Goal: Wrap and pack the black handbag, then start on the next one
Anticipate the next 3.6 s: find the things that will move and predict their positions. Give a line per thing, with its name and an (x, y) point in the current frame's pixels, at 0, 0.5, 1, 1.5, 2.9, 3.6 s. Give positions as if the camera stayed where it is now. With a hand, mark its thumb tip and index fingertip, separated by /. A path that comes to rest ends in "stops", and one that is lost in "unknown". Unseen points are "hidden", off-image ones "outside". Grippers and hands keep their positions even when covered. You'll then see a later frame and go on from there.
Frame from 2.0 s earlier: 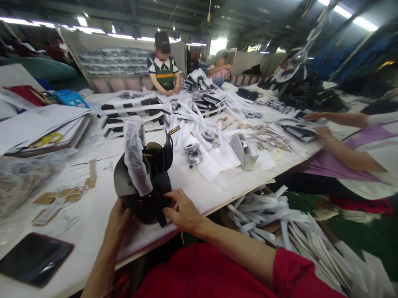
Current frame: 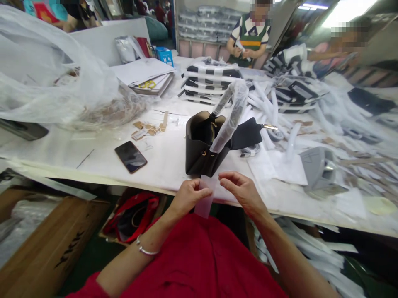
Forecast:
black handbag: (206, 147) (206, 147) (200, 143) (197, 138) (199, 142) (202, 141)
small translucent plastic sleeve: (206, 195) (195, 194) (179, 197) (177, 203) (190, 167) (189, 168)
left hand: (213, 191)/(209, 192) (201, 188)/(195, 191) (188, 192)/(184, 195) (182, 203)/(179, 205) (195, 159)/(190, 164) (186, 157)/(186, 160)
right hand: (220, 181)/(218, 177) (209, 174)/(210, 176) (202, 167)/(206, 172) (194, 164)/(200, 168) (211, 144)/(211, 142) unknown

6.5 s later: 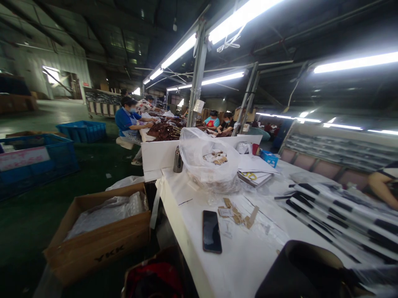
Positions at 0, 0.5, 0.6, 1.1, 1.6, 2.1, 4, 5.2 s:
black handbag: hidden hidden hidden (300, 266) (332, 297) outside (324, 296) outside

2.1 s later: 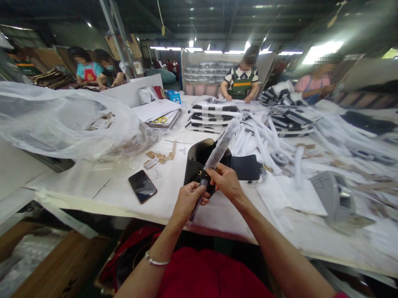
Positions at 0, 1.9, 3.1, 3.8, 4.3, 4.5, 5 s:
black handbag: (207, 165) (204, 166) (205, 166) (201, 165) (198, 164) stops
small translucent plastic sleeve: (198, 199) (196, 191) (195, 193) (199, 187) (192, 199) (196, 205) (196, 201)
left hand: (206, 186)/(203, 191) (203, 183)/(199, 182) (201, 183)/(200, 188) (204, 184)/(202, 191) (199, 186)/(199, 191) (204, 190)/(205, 195) (201, 188)/(200, 196)
right hand: (207, 169)/(207, 171) (377, 209)/(377, 214) (326, 213)/(323, 220) (201, 180)/(211, 186) (200, 186)/(204, 188) (195, 188)/(202, 191) (202, 185)/(205, 188)

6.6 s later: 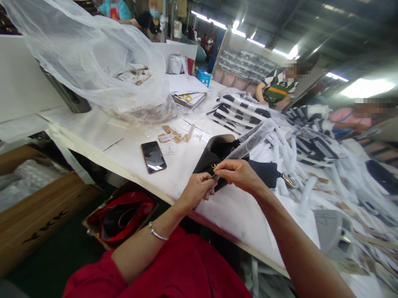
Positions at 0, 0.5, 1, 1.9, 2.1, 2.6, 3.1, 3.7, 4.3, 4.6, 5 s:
black handbag: (221, 157) (225, 159) (225, 158) (222, 163) (223, 162) (233, 169) (222, 186) (214, 182) (214, 186) stops
small translucent plastic sleeve: (213, 180) (203, 193) (210, 187) (205, 191) (204, 193) (170, 173) stops
left hand: (218, 179)/(215, 187) (214, 179)/(213, 183) (219, 180)/(216, 186) (201, 200)/(201, 201) (198, 215)/(193, 212) (211, 172)/(211, 170) (255, 251)/(265, 227) (217, 199)/(214, 183) (200, 199)/(200, 179) (200, 196)/(206, 177) (203, 193)/(193, 186)
right hand: (217, 172)/(215, 173) (225, 180)/(217, 177) (225, 180)/(219, 182) (217, 173)/(216, 180) (216, 175)/(217, 187) (251, 185)/(246, 186) (255, 186)/(251, 189) (226, 192)/(225, 185) (215, 216)/(217, 188) (216, 208)/(216, 188) (214, 206)/(214, 190)

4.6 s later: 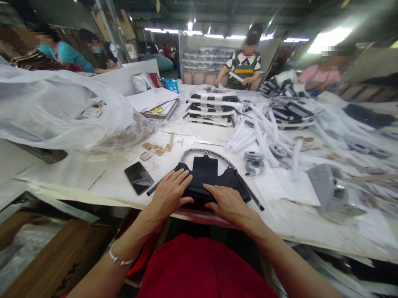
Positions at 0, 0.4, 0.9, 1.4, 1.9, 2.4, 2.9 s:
left hand: (190, 198)/(190, 179) (192, 194)/(182, 191) (193, 183)/(194, 180) (207, 204)/(202, 194) (207, 203)/(209, 193) (203, 196)/(208, 189) (203, 194)/(207, 188)
right hand: (208, 204)/(204, 185) (205, 203)/(203, 188) (216, 205)/(215, 187) (217, 206)/(216, 192) (212, 168)/(210, 164) (215, 163)/(213, 157) (240, 175)/(242, 165)

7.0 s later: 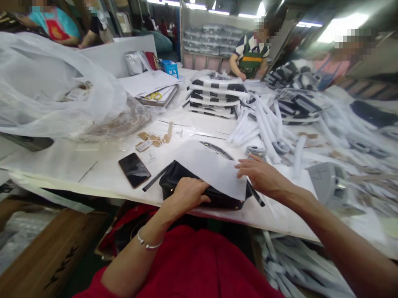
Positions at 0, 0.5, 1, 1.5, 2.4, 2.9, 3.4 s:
white slotted protective sheet: (210, 169) (204, 160) (206, 165) (207, 167) (206, 172) (209, 174) (212, 176)
right hand: (249, 175)/(238, 180) (215, 182)/(207, 169) (220, 181)/(210, 179) (217, 189)/(203, 184) (211, 206)/(203, 189) unknown

